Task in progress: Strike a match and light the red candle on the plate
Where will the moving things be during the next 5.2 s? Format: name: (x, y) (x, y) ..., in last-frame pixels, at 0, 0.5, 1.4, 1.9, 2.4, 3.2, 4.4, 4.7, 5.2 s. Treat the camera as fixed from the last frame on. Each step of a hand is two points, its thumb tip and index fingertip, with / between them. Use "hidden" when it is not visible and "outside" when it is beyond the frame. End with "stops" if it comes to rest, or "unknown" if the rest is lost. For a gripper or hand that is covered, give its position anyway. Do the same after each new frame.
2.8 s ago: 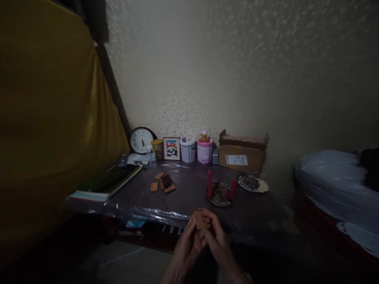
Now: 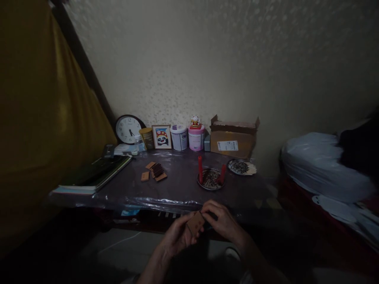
small brown matchbox: (196, 222) (196, 223) (196, 217) (196, 218) (199, 222) (199, 222) (192, 207) (189, 204) (191, 204)
wooden matchstick: hidden (203, 210) (207, 201) (203, 203) (201, 207) (201, 208) (210, 202) (199, 207) hidden
left hand: (194, 213)/(202, 218) (192, 214)/(201, 208) (190, 213)/(195, 200) (191, 212)/(195, 200) (195, 217)/(199, 204) (194, 216)/(199, 204) (187, 205)/(190, 194) (184, 203)/(186, 191) (185, 203)/(187, 197)
right hand: (204, 213)/(201, 216) (208, 209)/(203, 213) (209, 204)/(210, 205) (208, 204)/(205, 205) (208, 207)/(202, 209) (208, 208)/(201, 209) (208, 202)/(208, 204) (201, 209)/(201, 211) (200, 210)/(199, 213)

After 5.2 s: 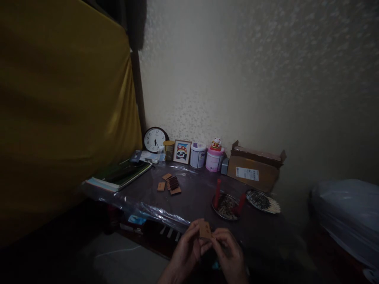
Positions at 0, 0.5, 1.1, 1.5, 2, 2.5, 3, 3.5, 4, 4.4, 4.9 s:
left hand: (199, 226)/(202, 221) (200, 225)/(203, 222) (203, 228)/(204, 224) (204, 228)/(207, 224) (209, 236)/(209, 226) (206, 234)/(207, 226) (208, 236)/(209, 227) (207, 237)/(210, 226) (207, 235)/(208, 228) stops
right hand: (214, 239)/(213, 242) (216, 237)/(217, 240) (219, 236)/(219, 240) (219, 236)/(220, 239) (218, 235)/(220, 239) (225, 227)/(225, 225) (223, 227)/(221, 226) (223, 229)/(221, 229) stops

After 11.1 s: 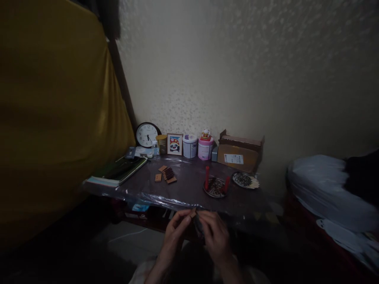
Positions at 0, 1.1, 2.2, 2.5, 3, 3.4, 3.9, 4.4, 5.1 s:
small brown matchbox: (194, 214) (196, 215) (197, 214) (191, 217) (178, 220) (177, 222) (177, 223) (179, 217) (189, 186)
wooden matchstick: hidden (202, 216) (211, 206) (213, 203) (215, 199) (218, 197) (216, 197) (216, 192) (216, 180)
left hand: (189, 218)/(191, 213) (193, 221)/(195, 215) (193, 219)/(194, 215) (188, 219)/(189, 215) (173, 225)/(175, 219) (172, 225)/(174, 220) (173, 225)/(174, 220) (174, 219)/(176, 215) (186, 186)/(187, 184)
right hand: (205, 220)/(199, 216) (206, 219)/(204, 216) (207, 220)/(202, 216) (219, 207)/(217, 205) (222, 202)/(218, 202) (223, 201)/(221, 201) (223, 199)/(220, 199) (222, 194)/(219, 194) (220, 182)/(219, 181)

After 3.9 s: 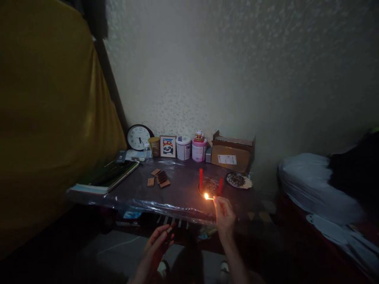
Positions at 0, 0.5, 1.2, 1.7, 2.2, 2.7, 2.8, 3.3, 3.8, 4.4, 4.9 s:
small brown matchbox: (171, 229) (172, 223) (182, 189) (181, 185) (178, 185) stops
wooden matchstick: (210, 199) (210, 194) (210, 182) (210, 175) (210, 169) stops
left hand: (165, 232)/(167, 226) (167, 225)/(169, 220) (179, 190)/(181, 187) (178, 188)/(179, 185) (175, 188)/(176, 185) stops
right hand: (216, 200)/(214, 201) (216, 196)/(213, 196) (214, 183)/(212, 183) (214, 175)/(214, 176) (213, 171)/(214, 171) (213, 173)/(214, 173) stops

